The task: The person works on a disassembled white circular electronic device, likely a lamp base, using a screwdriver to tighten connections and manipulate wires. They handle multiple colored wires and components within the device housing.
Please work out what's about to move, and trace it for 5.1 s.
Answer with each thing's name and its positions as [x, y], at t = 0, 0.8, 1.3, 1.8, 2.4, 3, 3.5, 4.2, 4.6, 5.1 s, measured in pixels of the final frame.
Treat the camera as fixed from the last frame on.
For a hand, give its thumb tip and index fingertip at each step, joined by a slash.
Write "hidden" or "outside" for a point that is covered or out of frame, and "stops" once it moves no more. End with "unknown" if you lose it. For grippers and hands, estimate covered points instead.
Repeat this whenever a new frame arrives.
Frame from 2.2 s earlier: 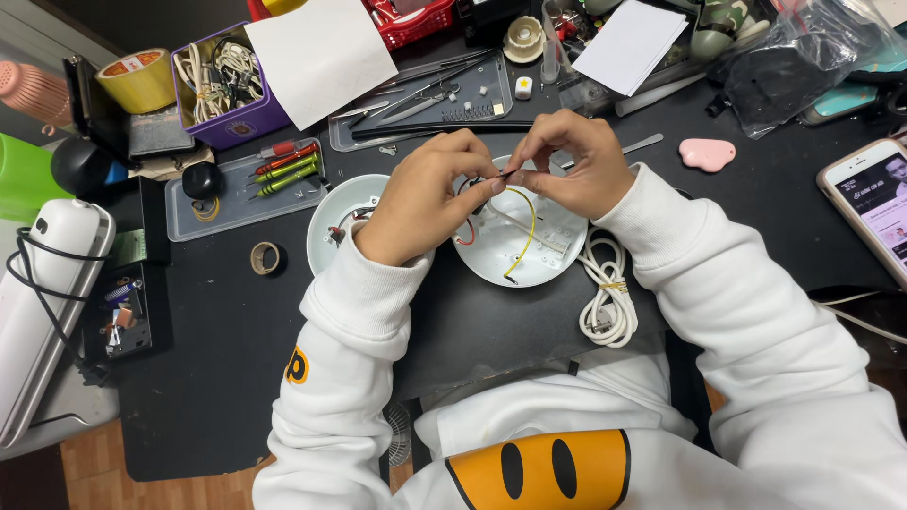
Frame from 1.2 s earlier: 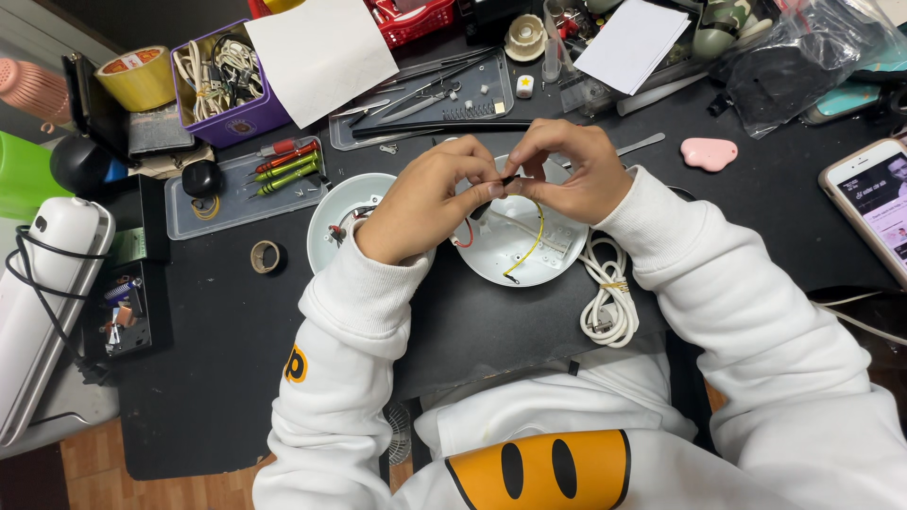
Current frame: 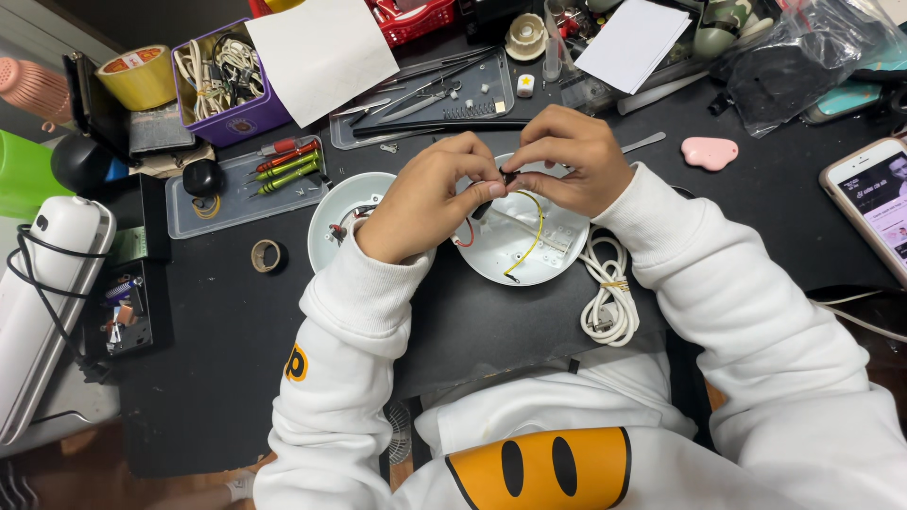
left hand: [501, 185]/[497, 196] [495, 161]/[496, 168] [494, 161]/[494, 165] [497, 169]/[498, 171] [497, 174]/[498, 178] [501, 181]/[502, 185] [500, 181]/[501, 185] [501, 175]/[502, 181] [497, 172]/[496, 178] [497, 174]/[494, 183]
right hand: [501, 174]/[506, 168] [509, 164]/[516, 169] [519, 152]/[519, 169] [504, 162]/[513, 157] [501, 167]/[511, 165] [510, 167]/[518, 167] [512, 162]/[518, 158] [502, 173]/[516, 161] [500, 173]/[511, 161] [502, 164]/[508, 164]

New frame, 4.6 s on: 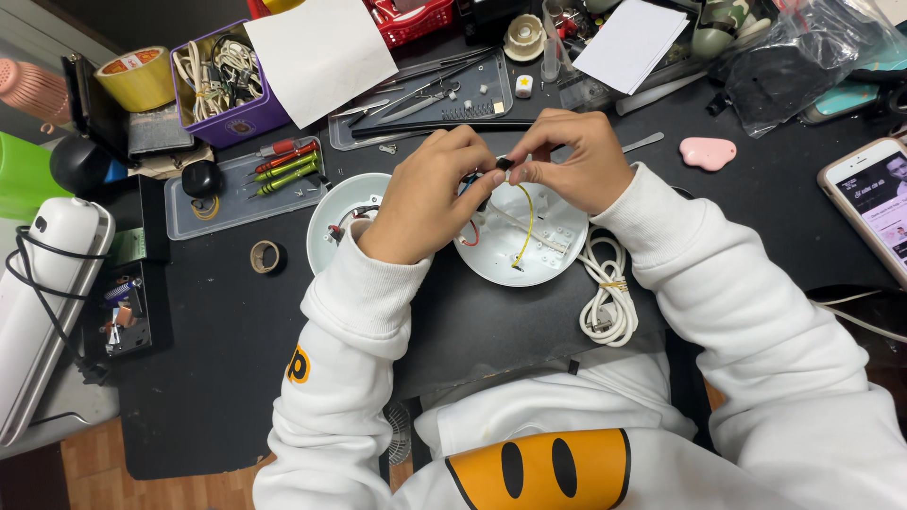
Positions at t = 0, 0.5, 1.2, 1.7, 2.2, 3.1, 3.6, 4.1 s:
right hand: [499, 174]/[510, 161] [501, 165]/[507, 165] [500, 165]/[503, 170] [499, 161]/[505, 167] [503, 163]/[507, 170] [505, 163]/[515, 176] [512, 159]/[507, 164] [502, 164]/[503, 161]

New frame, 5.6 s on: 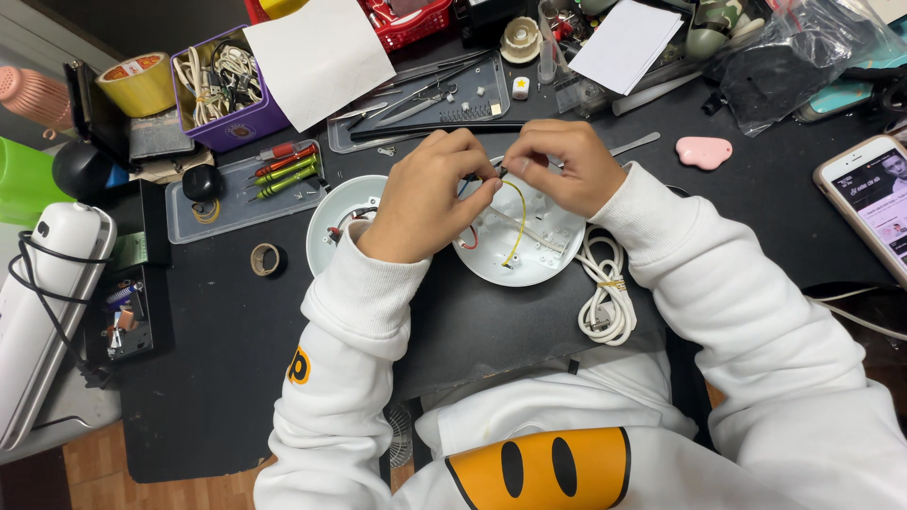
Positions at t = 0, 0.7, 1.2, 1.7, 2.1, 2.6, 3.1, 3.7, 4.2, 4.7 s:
right hand: [508, 157]/[507, 173] [509, 166]/[514, 170] [508, 158]/[512, 165] [513, 161]/[517, 162] [511, 161]/[516, 165] [507, 165]/[517, 166] [500, 174]/[520, 187] [502, 180]/[508, 193] [499, 179]/[513, 194] [505, 163]/[513, 175]

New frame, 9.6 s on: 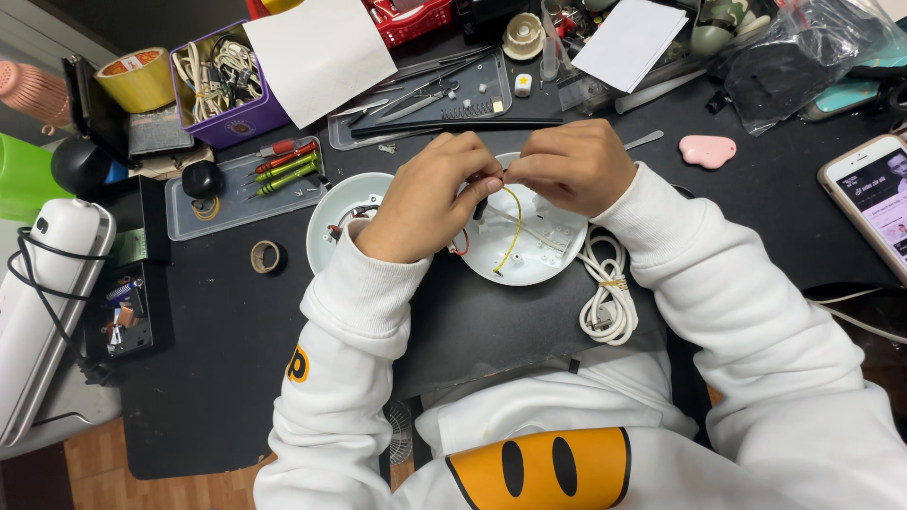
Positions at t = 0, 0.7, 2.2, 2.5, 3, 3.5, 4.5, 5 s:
right hand: [508, 165]/[502, 176] [514, 166]/[520, 174] [510, 172]/[515, 176] [508, 170]/[511, 172] [511, 164]/[518, 182] [506, 165]/[508, 176] [508, 170]/[504, 174] [511, 160]/[506, 163]

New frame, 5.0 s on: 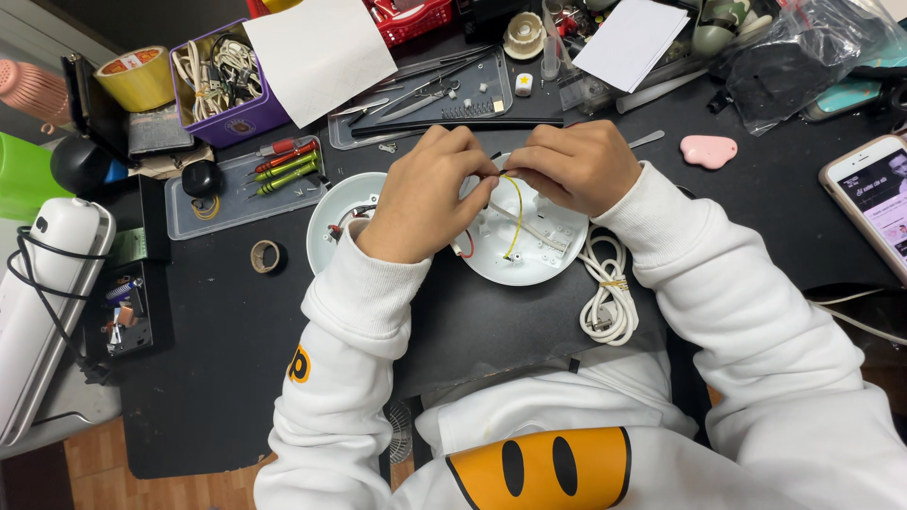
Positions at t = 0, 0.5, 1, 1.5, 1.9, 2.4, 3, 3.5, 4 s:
white round lamp base cover: [522, 225] [522, 225] [522, 225] [522, 225] [522, 225] [522, 225] [522, 225] [487, 254] [461, 259]
white round lamp housing with switch: [351, 222] [351, 222] [351, 222] [351, 222] [351, 222] [351, 222] [351, 222] [347, 238] [312, 266]
bundle of colored wires: [502, 181] [499, 186] [498, 190] [498, 193] [498, 193] [494, 195] [478, 189] [458, 208] [431, 212]
left hand: [491, 180]/[489, 182] [486, 181]/[487, 185] [485, 182]/[485, 190] [485, 185]/[484, 192] [485, 188]/[486, 192] [481, 195]/[483, 194] [452, 219]/[457, 192] [419, 247]/[413, 243] [440, 279]/[412, 251]
right hand: [512, 160]/[507, 162] [508, 165]/[506, 168] [504, 172]/[503, 178] [507, 175]/[503, 176] [508, 176]/[501, 176] [505, 177]/[505, 184] [518, 155]/[513, 160] [510, 195]/[486, 173] [492, 212]/[472, 188]

